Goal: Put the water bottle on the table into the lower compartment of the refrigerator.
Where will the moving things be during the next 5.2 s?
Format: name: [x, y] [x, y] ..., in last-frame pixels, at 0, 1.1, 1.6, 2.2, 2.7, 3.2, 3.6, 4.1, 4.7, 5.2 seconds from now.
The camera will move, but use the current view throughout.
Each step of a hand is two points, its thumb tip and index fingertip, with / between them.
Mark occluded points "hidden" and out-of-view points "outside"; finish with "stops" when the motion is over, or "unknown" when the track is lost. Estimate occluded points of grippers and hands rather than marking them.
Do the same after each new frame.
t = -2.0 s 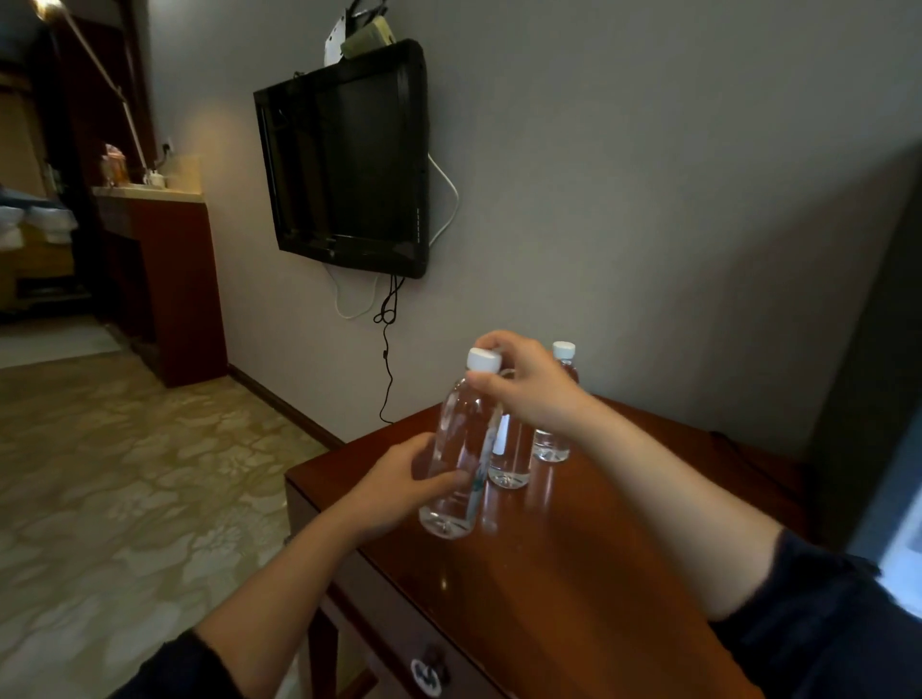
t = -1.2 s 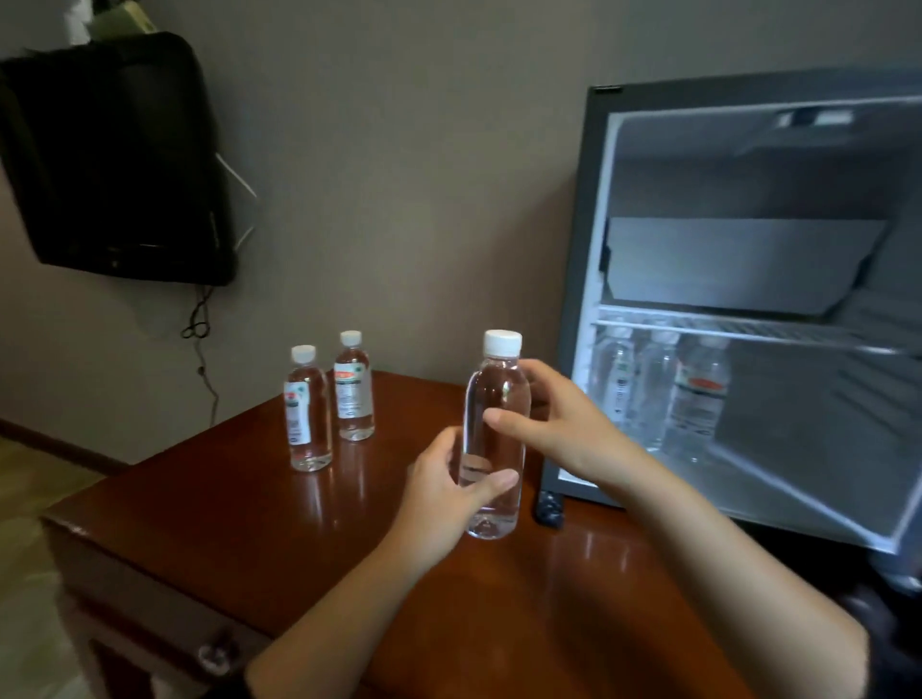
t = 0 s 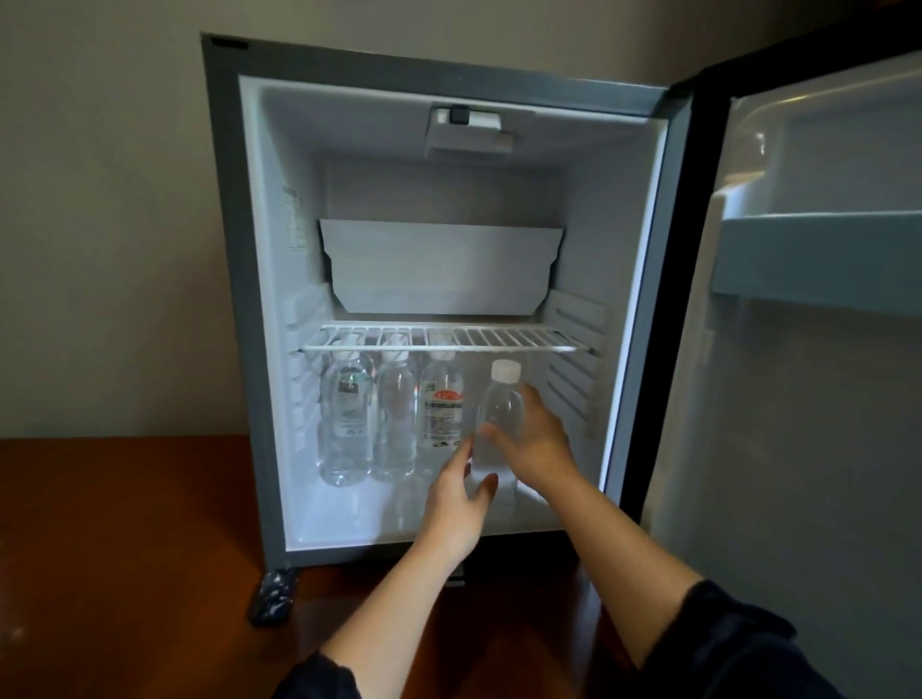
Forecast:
clear water bottle with white cap: [497, 429] [476, 400] [474, 404] [474, 404] hidden hidden hidden hidden hidden hidden
labeled water bottle with white cap: outside outside outside outside outside outside outside outside [428, 470] [487, 430]
left hand: [495, 471]/[476, 428] [430, 468]/[446, 390] [411, 474]/[409, 419] [11, 624]/[8, 600] outside outside outside [19, 646]/[35, 561] [435, 487]/[428, 459] [490, 479]/[467, 425]
right hand: [483, 422]/[505, 392] [458, 384]/[488, 357] [446, 410]/[451, 421] [90, 525]/[95, 524] outside outside outside outside [405, 436]/[420, 405] [470, 413]/[491, 388]

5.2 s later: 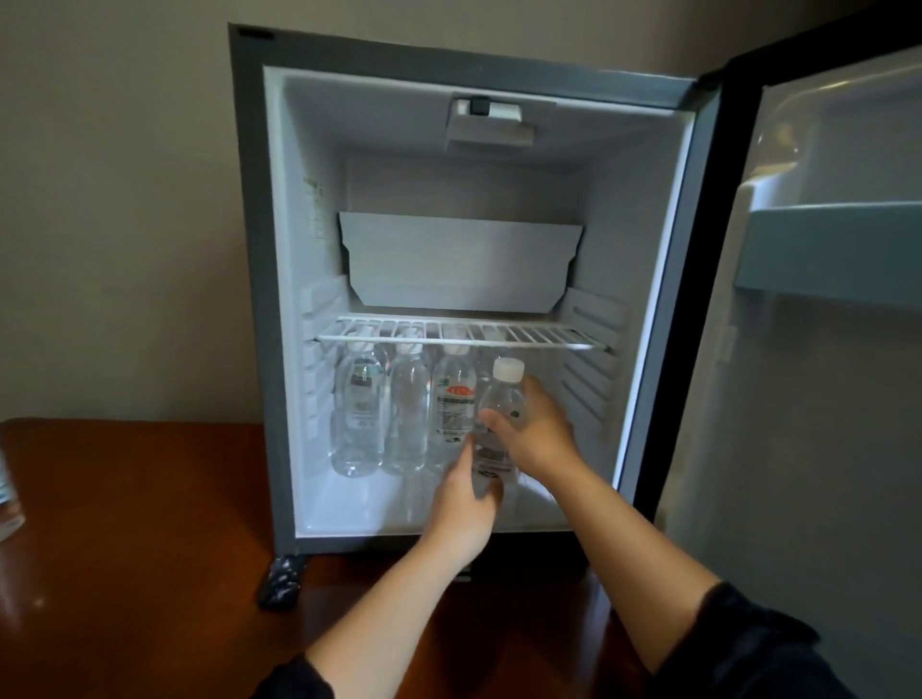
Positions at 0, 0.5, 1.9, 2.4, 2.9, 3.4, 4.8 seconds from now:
labeled water bottle with white cap: [498, 425] [498, 402] stops
labeled water bottle with white cap: [6, 499] [6, 499] [6, 499] [6, 499] outside outside [435, 456]
left hand: [500, 474]/[478, 420] [504, 461]/[476, 411] [178, 576]/[186, 558] outside outside outside [463, 494]/[437, 453]
right hand: [482, 407]/[504, 384] [480, 385]/[496, 367] [176, 504]/[191, 498] outside outside outside [409, 446]/[434, 386]

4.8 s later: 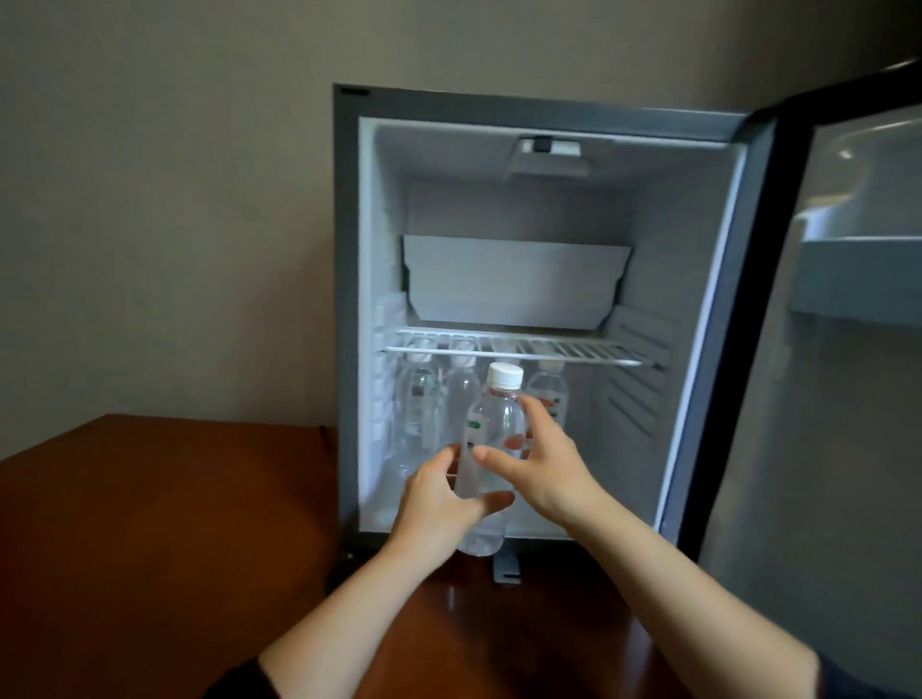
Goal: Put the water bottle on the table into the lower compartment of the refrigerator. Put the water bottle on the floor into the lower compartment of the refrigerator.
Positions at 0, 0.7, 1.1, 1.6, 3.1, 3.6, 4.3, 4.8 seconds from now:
labeled water bottle with white cap: [491, 461] [576, 431] [587, 422] [580, 414] [568, 431] stops
left hand: [519, 497]/[492, 458] [544, 484]/[548, 442] [548, 444]/[572, 394] [515, 471]/[548, 411] outside/[79, 693] outside unknown
right hand: [471, 449]/[492, 395] [561, 426]/[600, 399] [578, 405]/[618, 384] [591, 418]/[599, 406] [195, 638]/[189, 652] outside outside outside

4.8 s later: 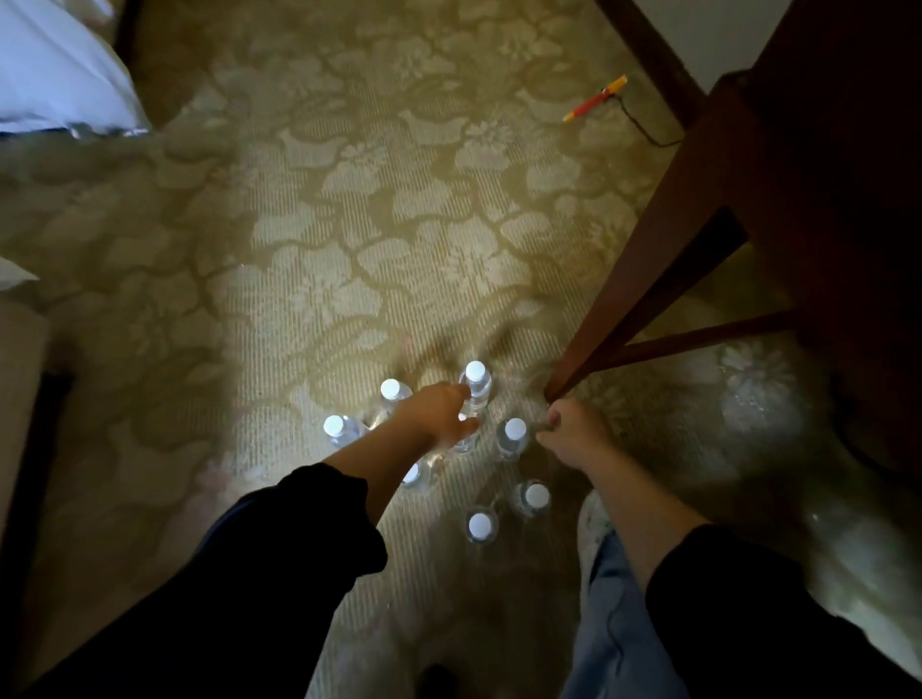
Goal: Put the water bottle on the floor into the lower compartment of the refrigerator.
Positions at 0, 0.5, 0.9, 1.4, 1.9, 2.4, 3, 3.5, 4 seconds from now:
labeled water bottle with white cap: [511, 438] [508, 434] [511, 411] [509, 292] hidden hidden hidden hidden hidden
left hand: [477, 416]/[465, 391] [470, 423]/[459, 406] [480, 415]/[473, 381] [535, 379]/[517, 284] unknown
right hand: [542, 431]/[550, 431] [505, 433]/[513, 414] [512, 387]/[511, 379] [496, 230]/[543, 232] unknown

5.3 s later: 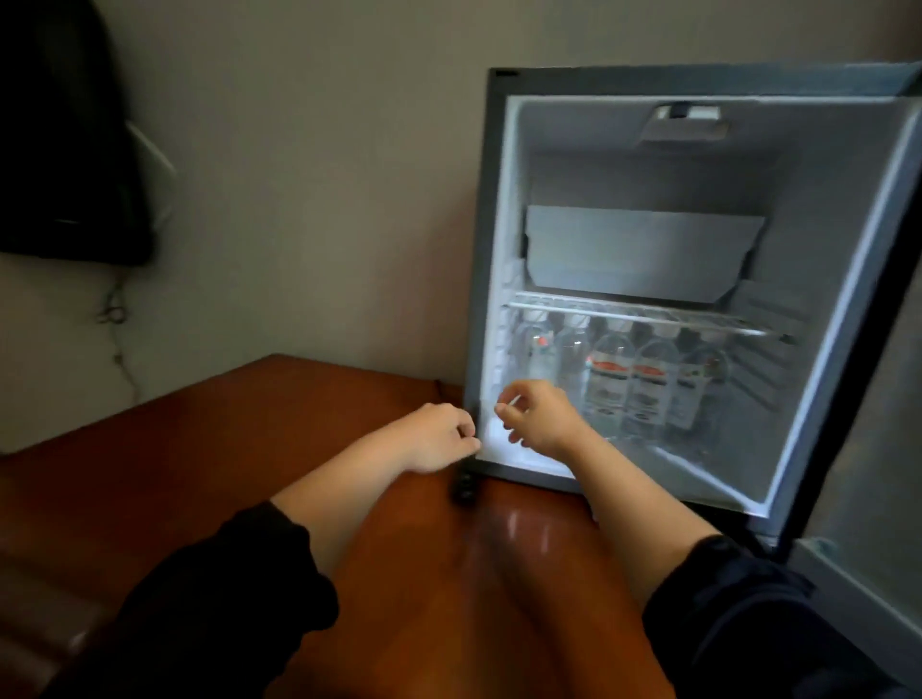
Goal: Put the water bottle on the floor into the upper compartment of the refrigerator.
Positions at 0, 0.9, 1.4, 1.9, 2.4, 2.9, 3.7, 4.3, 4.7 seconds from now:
labeled water bottle with white cap: outside outside outside outside outside outside outside [264, 392] [478, 302]
left hand: [479, 440]/[473, 442] outside outside outside outside outside outside [280, 414]/[277, 382] [493, 317]/[480, 302]
right hand: [497, 408]/[497, 411] outside outside outside outside outside outside [205, 360]/[239, 317] [462, 269]/[476, 236]

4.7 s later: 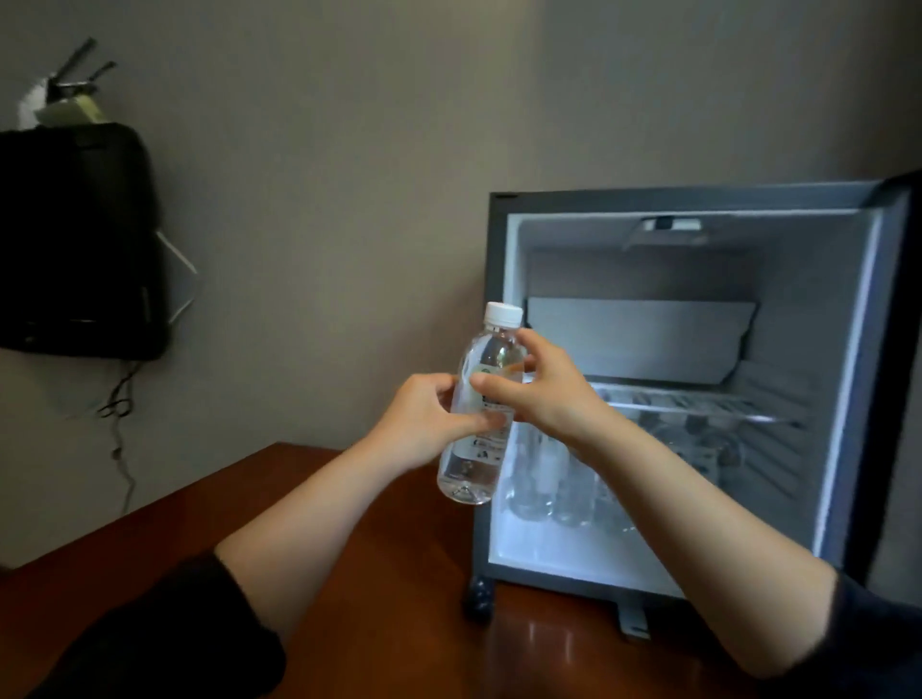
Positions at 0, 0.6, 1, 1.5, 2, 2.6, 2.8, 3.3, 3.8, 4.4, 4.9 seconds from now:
labeled water bottle with white cap: [483, 406] [565, 326] [547, 328] [543, 325] [539, 328] [539, 328] hidden hidden hidden hidden hidden
left hand: [499, 424]/[485, 408] [566, 337]/[548, 306] [562, 360]/[532, 324] [564, 368]/[531, 328] [502, 412]/[493, 418] [90, 663]/[69, 665] outside outside outside outside outside
right hand: [467, 382]/[479, 347] [553, 299]/[572, 274] [531, 304]/[554, 283] [533, 319]/[561, 294] [513, 363]/[520, 368] [161, 634]/[166, 633] outside outside outside outside outside

